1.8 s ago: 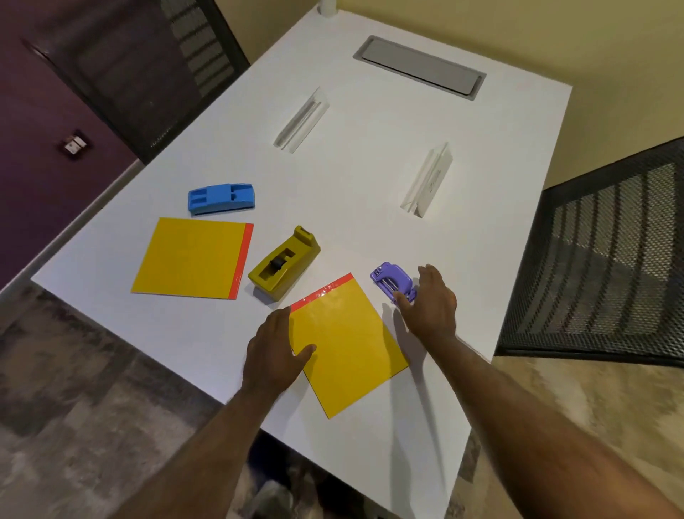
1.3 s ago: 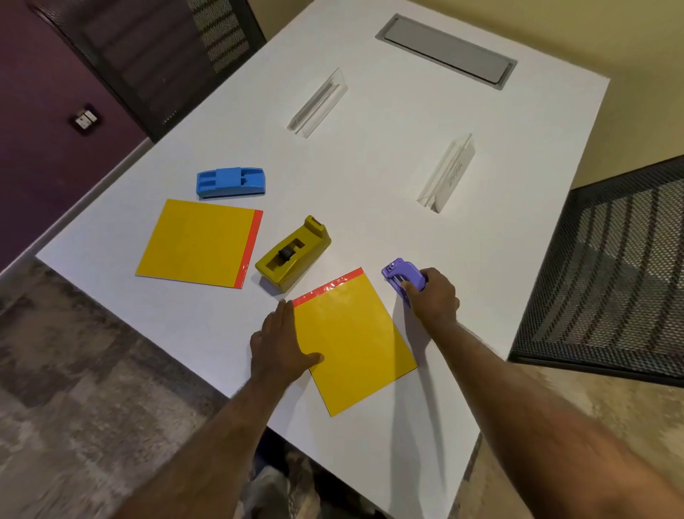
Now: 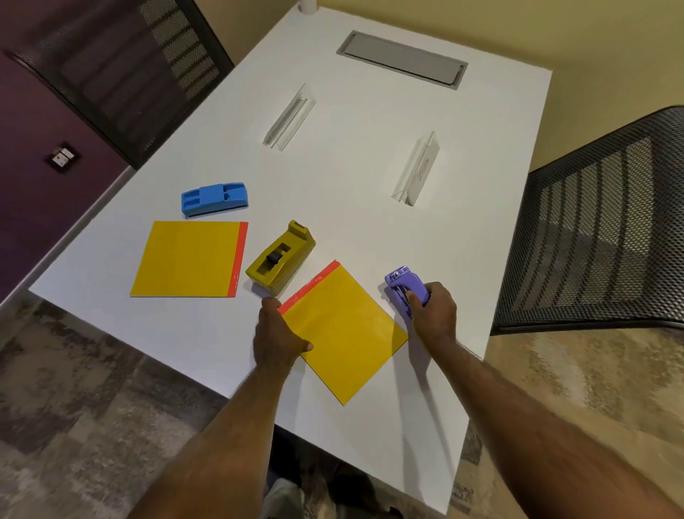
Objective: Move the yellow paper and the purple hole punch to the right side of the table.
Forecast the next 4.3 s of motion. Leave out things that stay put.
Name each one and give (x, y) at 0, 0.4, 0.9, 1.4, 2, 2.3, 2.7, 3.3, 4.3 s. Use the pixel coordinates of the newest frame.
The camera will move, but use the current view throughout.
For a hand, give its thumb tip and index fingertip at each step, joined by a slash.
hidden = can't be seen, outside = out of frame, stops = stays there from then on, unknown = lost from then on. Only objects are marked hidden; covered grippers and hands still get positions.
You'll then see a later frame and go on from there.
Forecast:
yellow paper with red strip: (342, 330) (333, 336) (355, 363) (518, 465) outside outside outside outside outside
purple hole punch: (406, 289) (429, 303) (550, 451) outside outside outside outside outside outside
left hand: (315, 340)/(280, 308) (278, 334)/(276, 322) (282, 342)/(278, 315) (472, 413)/(476, 388) outside outside outside outside (634, 13)/(627, 3)
right hand: (412, 292)/(418, 294) (433, 310)/(440, 313) (558, 456)/(563, 471) outside outside outside outside outside outside

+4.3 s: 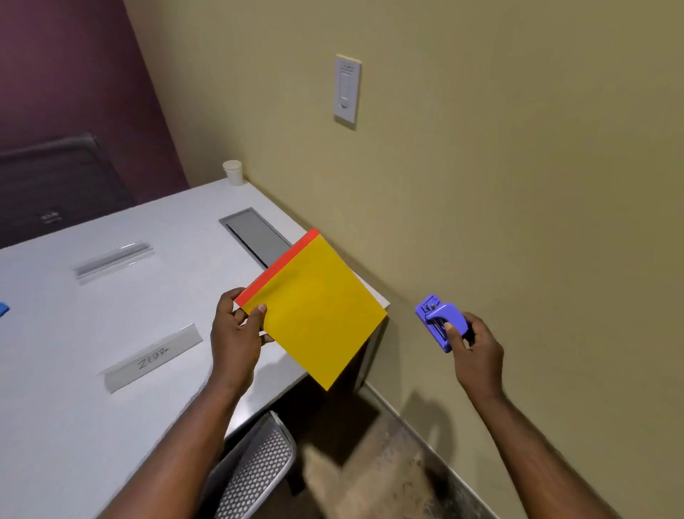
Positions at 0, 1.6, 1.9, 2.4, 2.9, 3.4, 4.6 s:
yellow paper with red strip: (316, 307) (257, 316) (257, 318) (259, 309) (268, 275) (280, 260) (293, 264)
purple hole punch: (442, 321) (324, 259) stops
left hand: (259, 305)/(251, 294) (226, 308)/(220, 295) (226, 307)/(217, 298) (226, 293)/(215, 290) (238, 245)/(226, 244) (268, 262)/(257, 255) (286, 263)/(284, 269)
right hand: (448, 326)/(451, 318) (327, 254)/(324, 257) (331, 257)/(327, 260) (295, 254)/(289, 253) (302, 243)/(300, 242) (314, 238)/(310, 234) (318, 250)/(315, 241)

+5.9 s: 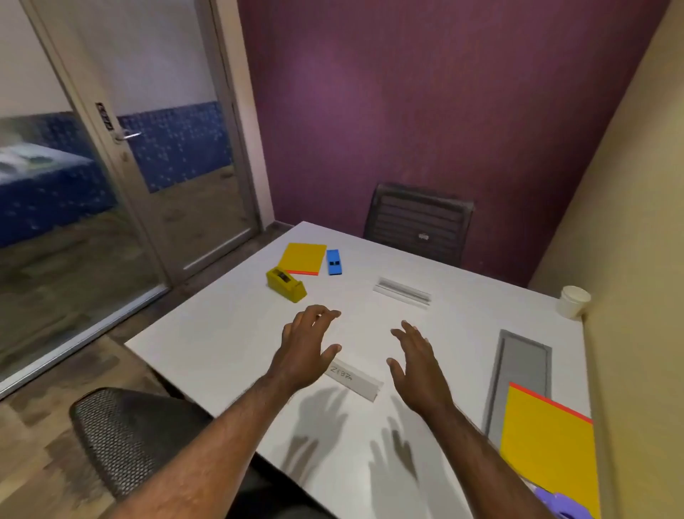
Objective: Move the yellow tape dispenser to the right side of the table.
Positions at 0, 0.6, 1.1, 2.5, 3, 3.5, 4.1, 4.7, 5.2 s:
yellow tape dispenser: (285, 284) (285, 284) (285, 284) (285, 284) (285, 284) (287, 286) (275, 288) (223, 274) (204, 302)
left hand: (335, 343)/(332, 309) outside outside (185, 302)/(197, 281) (221, 307)/(234, 284) (226, 313)/(237, 289) (226, 310)/(238, 285) (197, 271)/(221, 251) (164, 307)/(196, 276)
right hand: (387, 356)/(388, 329) (78, 422)/(90, 378) outside (194, 297)/(215, 286) (259, 289)/(282, 283) (279, 292)/(301, 286) (271, 295)/(284, 288) (216, 281)/(235, 273) (200, 328)/(222, 305)

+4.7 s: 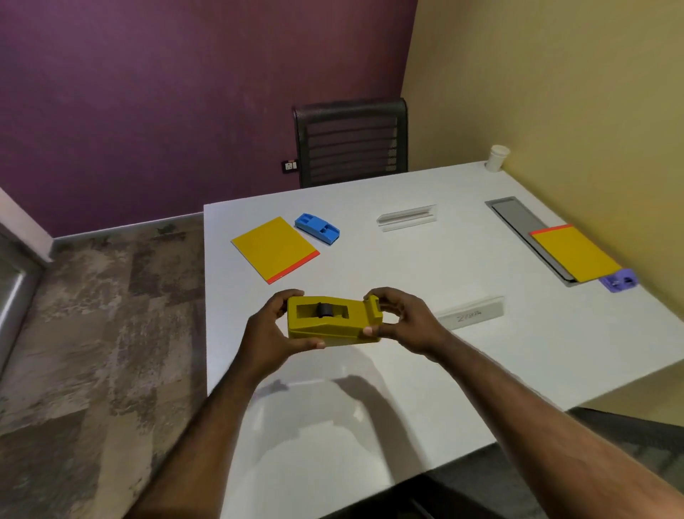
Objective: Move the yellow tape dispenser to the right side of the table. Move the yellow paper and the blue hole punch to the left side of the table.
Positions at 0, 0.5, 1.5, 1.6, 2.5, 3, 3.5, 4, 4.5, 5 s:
yellow tape dispenser: (333, 320) (545, 349) outside outside outside (663, 293) (649, 291) (648, 292) (660, 290) (660, 290)
left hand: (323, 343)/(302, 292) (559, 397)/(521, 324) outside outside outside (667, 314)/(649, 286) (657, 307)/(633, 285) (657, 305)/(636, 285) outside/(642, 262) outside
right hand: (365, 332)/(367, 302) (598, 369)/(597, 321) outside outside outside outside/(675, 285) (671, 290)/(661, 283) (665, 291)/(658, 284) outside outside

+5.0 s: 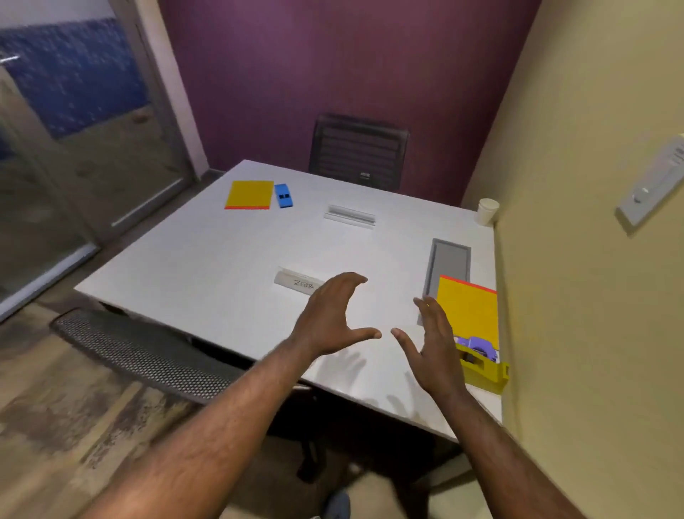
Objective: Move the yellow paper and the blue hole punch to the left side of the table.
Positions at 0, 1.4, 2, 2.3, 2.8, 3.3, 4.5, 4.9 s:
left hand: (381, 334)/(365, 279) outside outside outside outside (45, 157)/(51, 135) (203, 114)/(220, 101) (236, 119)/(256, 109)
right hand: (395, 329)/(415, 300) outside outside outside (13, 200)/(30, 186) (86, 159)/(101, 150) (221, 135)/(233, 132) (246, 140)/(257, 141)

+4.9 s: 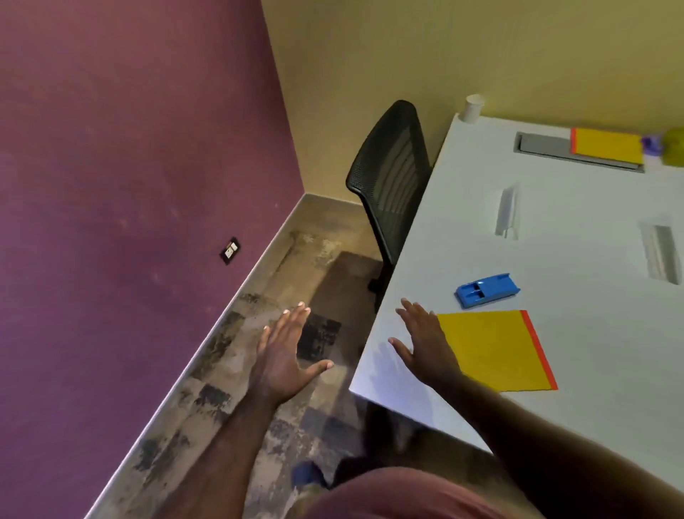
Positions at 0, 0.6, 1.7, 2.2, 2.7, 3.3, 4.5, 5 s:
yellow paper with red strip: (498, 349) (498, 349) (498, 349) (498, 349) (489, 351) (493, 347) (366, 210) (315, 126)
blue hole punch: (486, 290) (486, 290) (486, 290) (497, 287) (496, 283) (482, 270) (282, 152) (235, 108)
left hand: (333, 358)/(308, 302) (384, 308)/(396, 260) (489, 303)/(493, 274) (498, 304)/(501, 272) (492, 294)/(497, 274) (470, 278)/(485, 251) (279, 167)/(266, 136) (234, 119)/(217, 89)
right hand: (392, 338)/(400, 309) (448, 343)/(480, 333) (509, 364)/(566, 394) (501, 365)/(562, 388) (505, 364)/(558, 388) (532, 372)/(542, 370) (400, 191)/(405, 183) (333, 103)/(333, 97)

